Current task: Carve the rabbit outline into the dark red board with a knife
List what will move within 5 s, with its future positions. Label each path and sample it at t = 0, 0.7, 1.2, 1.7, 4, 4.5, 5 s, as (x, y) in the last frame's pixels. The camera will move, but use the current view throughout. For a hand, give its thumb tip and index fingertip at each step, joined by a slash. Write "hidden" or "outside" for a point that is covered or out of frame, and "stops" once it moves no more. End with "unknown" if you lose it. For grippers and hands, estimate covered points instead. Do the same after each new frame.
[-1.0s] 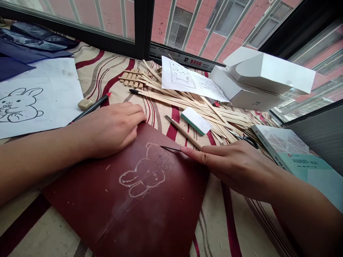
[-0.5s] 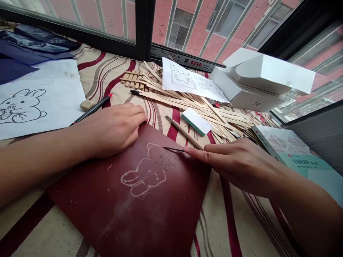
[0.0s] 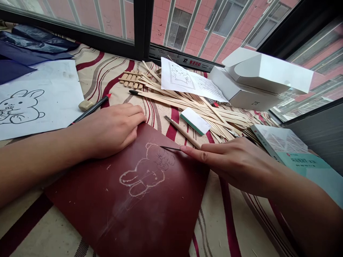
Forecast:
thin-bladed carving knife: (180, 150) (178, 150) (183, 152) (185, 156) (179, 152) (181, 155) (184, 157)
right hand: (211, 155)/(181, 149) (205, 156)/(177, 149) (213, 156)/(182, 151) (220, 170)/(185, 154) (214, 159)/(179, 149) unknown

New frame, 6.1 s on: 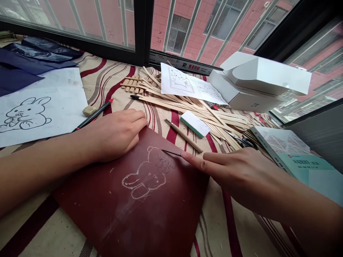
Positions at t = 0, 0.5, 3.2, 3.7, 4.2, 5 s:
thin-bladed carving knife: (181, 158) (182, 159) (184, 162) (185, 165) hidden hidden
left hand: (138, 131)/(144, 131) (139, 131)/(145, 130) (138, 131)/(145, 130) (138, 131)/(145, 130) (138, 131)/(144, 131) (126, 123)/(124, 126)

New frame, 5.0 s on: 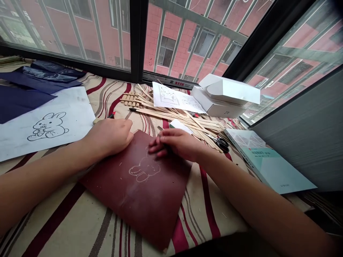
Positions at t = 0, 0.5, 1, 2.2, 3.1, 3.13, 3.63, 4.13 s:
dark red carving board: (141, 184) (140, 183) (139, 193) (140, 197) (141, 199) stops
wooden-handled chisel: (173, 137) (173, 137) (173, 134) (165, 131) (161, 133) stops
left hand: (127, 130)/(125, 133) (132, 136)/(129, 140) (138, 141)/(137, 142) (142, 140)/(141, 142) (143, 139)/(141, 141) (143, 139)/(141, 141) (142, 138)/(141, 139) (142, 139)/(138, 139)
right hand: (160, 131)/(161, 134) (180, 132)/(176, 129) (182, 134)/(177, 132) (158, 120)/(159, 120) (148, 106)/(151, 110) (147, 106)/(152, 111) (148, 107)/(155, 115) (149, 110)/(150, 113)

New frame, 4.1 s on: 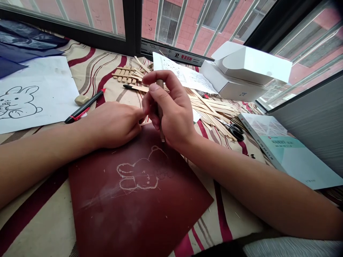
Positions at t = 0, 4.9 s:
right hand: (144, 77)/(145, 83) (139, 86)/(148, 102)

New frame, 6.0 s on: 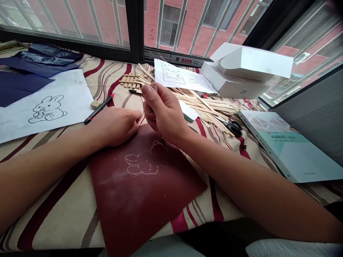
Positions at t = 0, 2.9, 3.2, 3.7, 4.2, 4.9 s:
wooden-handled chisel: (160, 123) (174, 132) (192, 132) (190, 121) (165, 121) (163, 125)
right hand: (138, 68)/(152, 102) (149, 77)/(166, 104) (170, 101)/(167, 116) (181, 72)/(187, 96) (150, 82)/(163, 101) (146, 81)/(161, 108)

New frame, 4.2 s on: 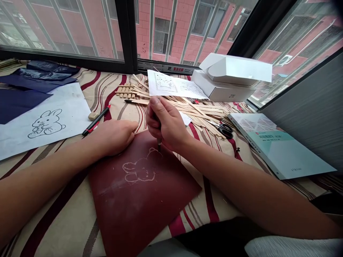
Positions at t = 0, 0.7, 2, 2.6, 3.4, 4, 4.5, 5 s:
wooden-handled chisel: (159, 130) (157, 133) (178, 146) (169, 127) (167, 127) (157, 130) (158, 128) (159, 127)
right hand: (143, 96)/(156, 112) (139, 96)/(154, 118) (143, 120)/(163, 137) (164, 84)/(165, 116) (157, 87)/(161, 117) (140, 90)/(154, 116) (147, 93)/(157, 116) (150, 91)/(159, 114)

